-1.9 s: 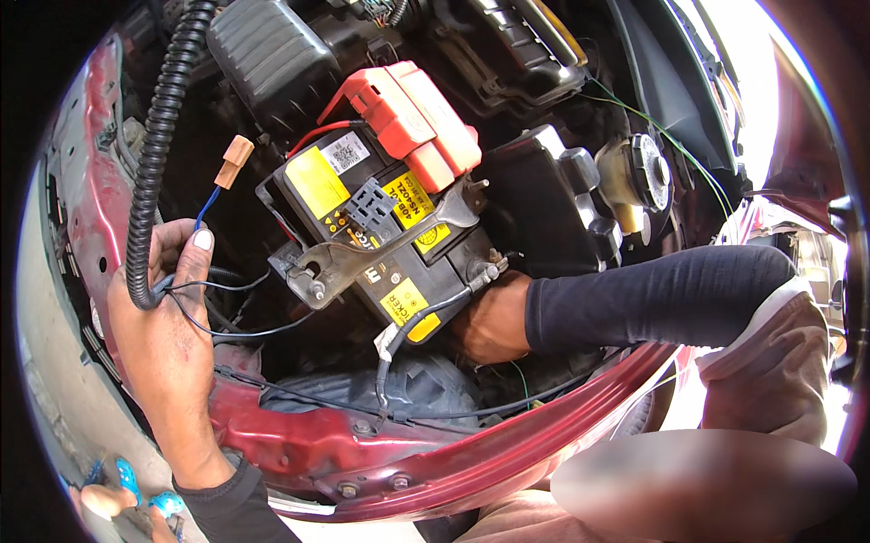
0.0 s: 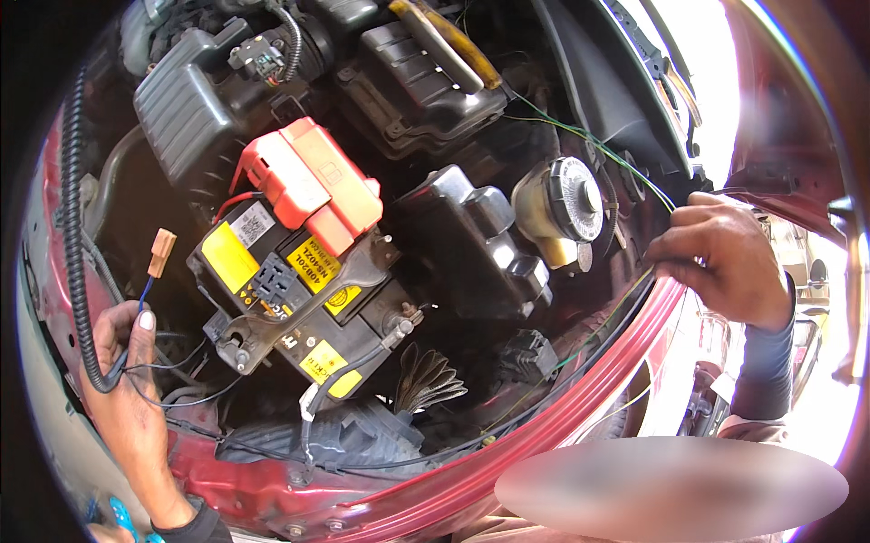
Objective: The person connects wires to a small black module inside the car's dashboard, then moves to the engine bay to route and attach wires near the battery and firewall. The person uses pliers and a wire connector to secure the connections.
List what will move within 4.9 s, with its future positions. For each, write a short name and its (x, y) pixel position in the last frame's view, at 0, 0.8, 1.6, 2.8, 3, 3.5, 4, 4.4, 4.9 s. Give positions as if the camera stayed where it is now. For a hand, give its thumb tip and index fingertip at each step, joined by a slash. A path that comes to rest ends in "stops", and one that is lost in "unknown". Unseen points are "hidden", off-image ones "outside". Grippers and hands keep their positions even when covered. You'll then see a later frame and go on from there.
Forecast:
black corrugated wire harness with orange connector: (73, 244) (61, 268) (62, 275) (65, 275) (67, 281) (73, 281) (80, 414) (69, 407) (65, 401)
thin green-yellow wire with small plug: (612, 311) (595, 264) (646, 267) (632, 263) (624, 266) (624, 264) (591, 270) (590, 315) (560, 322)
left hand: (142, 318)/(137, 317) (137, 325)/(136, 322) (132, 324)/(131, 323) (135, 323)/(135, 324) (135, 322)/(134, 323) (138, 319)/(135, 322) (121, 333)/(119, 316) (102, 339)/(97, 322) (81, 349)/(83, 324)
right hand: (661, 265)/(662, 257) (655, 215)/(652, 203) (698, 210)/(688, 214) (671, 188)/(667, 198) (668, 185)/(662, 198) (671, 190)/(663, 199) (681, 224)/(695, 199) (699, 231)/(705, 216) (669, 194)/(672, 199)

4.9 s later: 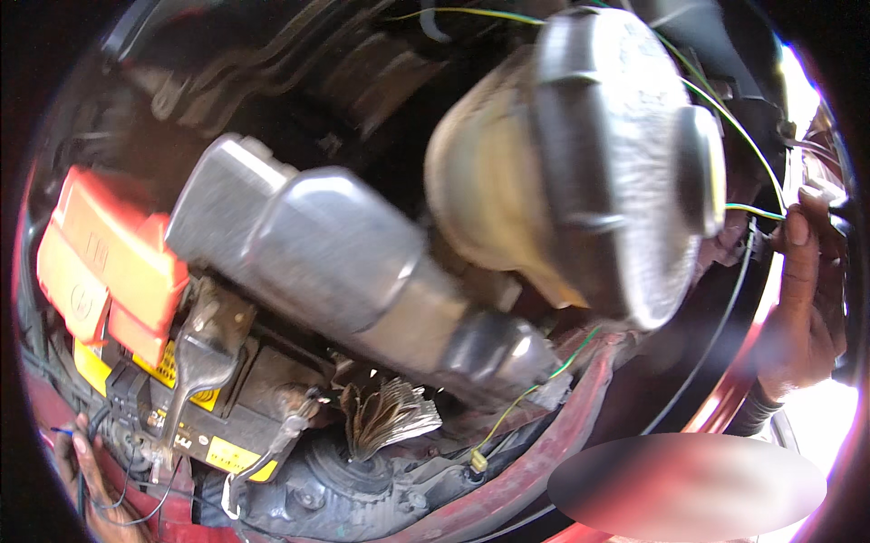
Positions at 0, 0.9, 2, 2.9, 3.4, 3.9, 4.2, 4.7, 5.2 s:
black corrugated wire harness with orange connector: hidden hidden hidden (120, 540) (116, 515) hidden hidden (42, 285) (83, 248)
thin green-yellow wire with small plug: (578, 350) (500, 429) (610, 322) (593, 283) (500, 399) (508, 371) (489, 399) (453, 473) outside
left hand: (72, 445)/(66, 416) (72, 444)/(72, 433) (78, 444)/(70, 421) (150, 469)/(123, 453) (151, 472)/(127, 453) (123, 442)/(106, 425) (113, 405)/(111, 388) (98, 308)/(118, 320) (153, 294)/(163, 289)
right hand: (787, 158)/(784, 164) (786, 189)/(788, 176) (787, 162)/(792, 158) (788, 207)/(793, 175) (781, 202)/(790, 174) (761, 201)/(759, 170) (754, 202)/(745, 172) outside (99, 329)/(39, 276)

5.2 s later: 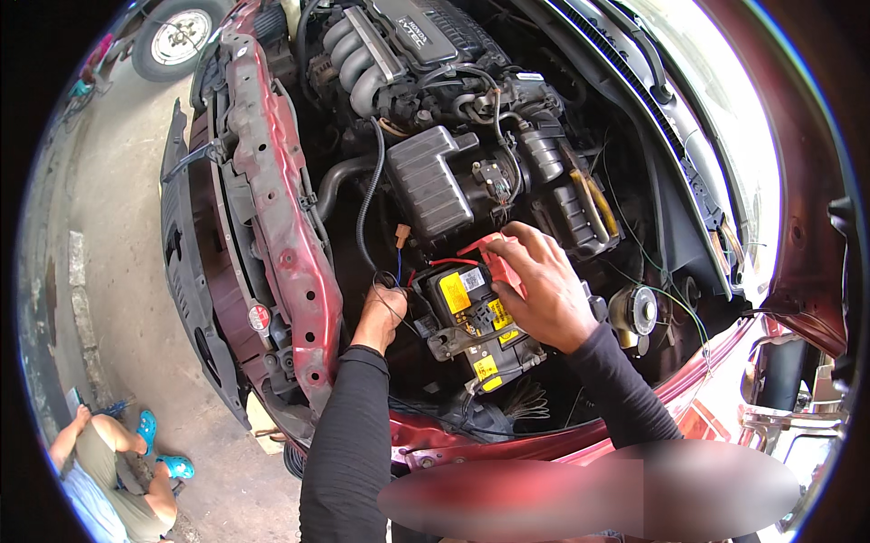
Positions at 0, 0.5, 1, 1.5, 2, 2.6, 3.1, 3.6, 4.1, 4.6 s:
black corrugated wire harness with orange connector: (363, 217) (460, 358) (384, 446) (376, 458) (397, 446) (374, 459) hidden hidden hidden hidden
left hand: (403, 285)/(405, 286) (433, 345)/(425, 339) (431, 364)/(435, 344) (415, 389)/(423, 373) (389, 352)/(384, 352) (415, 395)/(417, 390) (413, 379)/(413, 365) (402, 364)/(404, 352) (380, 351)/(379, 342) (391, 347)/(392, 341)
right hand: (506, 284)/(498, 246) (459, 356)/(434, 285) (448, 387)/(434, 360) (510, 400)/(498, 387) (509, 415)/(517, 408) (486, 430)/(480, 428) (486, 409)/(478, 404) (485, 402)/(477, 397) (495, 395)/(487, 391) (536, 399)/(530, 392)

